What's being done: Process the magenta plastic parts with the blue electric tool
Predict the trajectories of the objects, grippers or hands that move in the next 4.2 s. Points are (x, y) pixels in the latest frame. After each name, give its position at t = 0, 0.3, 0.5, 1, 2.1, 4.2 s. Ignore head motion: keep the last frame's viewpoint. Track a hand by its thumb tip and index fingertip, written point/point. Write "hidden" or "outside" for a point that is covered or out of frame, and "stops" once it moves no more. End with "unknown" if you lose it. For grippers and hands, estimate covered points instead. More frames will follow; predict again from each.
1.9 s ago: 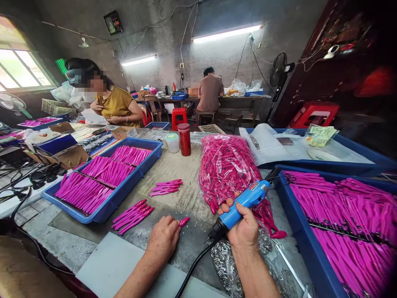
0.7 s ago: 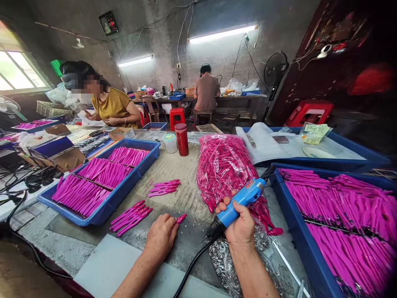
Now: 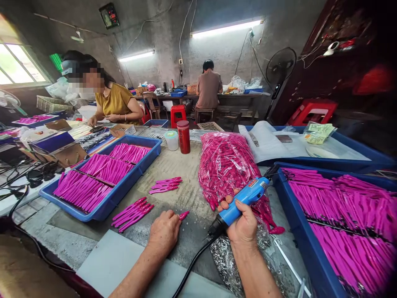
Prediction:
blue electric screwdriver: (243, 203) (242, 202) (242, 202) (242, 201) (231, 196) (178, 178)
magenta plastic part: (182, 217) (182, 216) (177, 214) (175, 213) (181, 220) (182, 220)
right hand: (237, 202)/(237, 193) (238, 201)/(237, 191) (237, 200)/(236, 191) (237, 200)/(235, 190) (218, 199)/(224, 184) (167, 189)/(177, 182)

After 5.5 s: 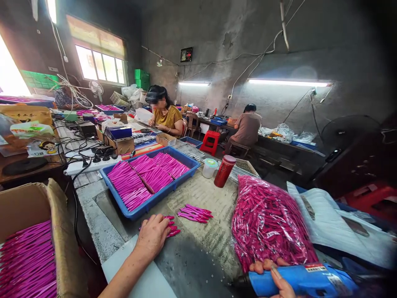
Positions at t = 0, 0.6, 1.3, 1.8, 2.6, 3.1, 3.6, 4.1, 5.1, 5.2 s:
magenta plastic part: hidden (199, 219) (201, 225) (208, 240) (201, 259) (206, 274) (206, 276) (205, 270) (202, 254) (202, 253)
left hand: (169, 227)/(169, 228) (192, 217)/(193, 219) (195, 223)/(197, 225) (200, 239)/(200, 239) (196, 259)/(194, 265) (199, 273)/(198, 280) (199, 275)/(198, 281) (199, 270)/(198, 277) (200, 257)/(199, 263) (201, 255)/(200, 262)

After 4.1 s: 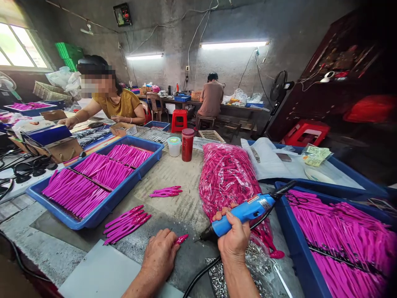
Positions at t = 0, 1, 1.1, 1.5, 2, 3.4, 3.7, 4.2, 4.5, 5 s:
magenta plastic part: (181, 240) (175, 229) (174, 228) (174, 226) (177, 232) (176, 227) (177, 232) (178, 232) (177, 232) (176, 228)
left hand: (174, 243)/(175, 249) (173, 232)/(174, 237) (172, 231)/(173, 236) (172, 229)/(173, 235) (173, 235)/(172, 241) (177, 231)/(172, 239) (174, 234)/(172, 239) (171, 236)/(170, 245) (173, 235)/(171, 242) (175, 232)/(179, 231)

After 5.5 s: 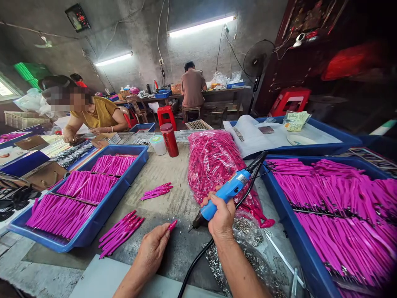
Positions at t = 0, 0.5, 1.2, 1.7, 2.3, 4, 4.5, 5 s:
blue electric screwdriver: (225, 195) (225, 194) (224, 195) (225, 195) (209, 195) (172, 201) (178, 204) (230, 204)
magenta plastic part: (172, 226) (172, 227) (172, 227) (173, 229) (174, 231) (176, 232) (177, 229) (184, 233)
left hand: (171, 231)/(175, 233) (172, 231)/(176, 232) (169, 231)/(175, 228) (168, 233)/(173, 229) (168, 235)/(173, 236) (171, 235)/(176, 240) (169, 235)/(176, 239) (177, 236)/(181, 242)
right hand: (214, 194)/(220, 191) (214, 194)/(220, 189) (214, 194)/(220, 191) (213, 194)/(219, 190) (193, 201)/(202, 191) (156, 215)/(164, 201) (160, 214)/(170, 198) (207, 208)/(217, 196)

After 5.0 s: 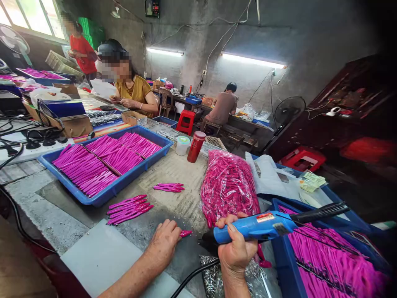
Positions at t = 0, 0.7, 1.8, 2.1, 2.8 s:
blue electric screwdriver: (254, 228) (252, 231) (251, 230) (251, 230) (225, 210)
magenta plastic part: (184, 234) (184, 233) (182, 224) (181, 224) (178, 233)
left hand: (178, 234)/(179, 241) (178, 232)/(179, 239) (187, 225)/(178, 234) (185, 225)/(177, 234) (172, 233)/(172, 239)
right hand: (231, 222)/(240, 217) (234, 224)/(241, 219) (237, 224)/(241, 220) (236, 223)/(241, 220) (208, 209)/(218, 200)

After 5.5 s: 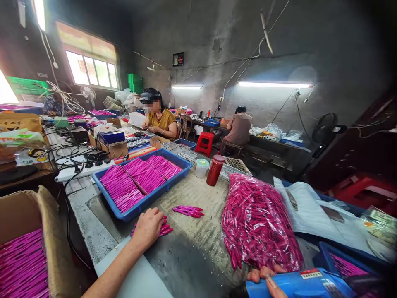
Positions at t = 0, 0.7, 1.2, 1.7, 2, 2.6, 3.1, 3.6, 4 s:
blue electric screwdriver: hidden hidden (294, 288) (294, 287) (295, 286) (294, 287) (293, 286) (292, 284) (252, 238)
magenta plastic part: hidden (195, 215) (199, 234) (194, 255) (195, 255) (194, 242) stops
left hand: (161, 220)/(161, 224) (189, 213)/(189, 214) (189, 230)/(190, 233) (187, 256)/(188, 255) (190, 253)/(188, 258) (190, 243)/(188, 249) (190, 245)/(188, 248) (191, 245)/(189, 251) (192, 246)/(191, 251)

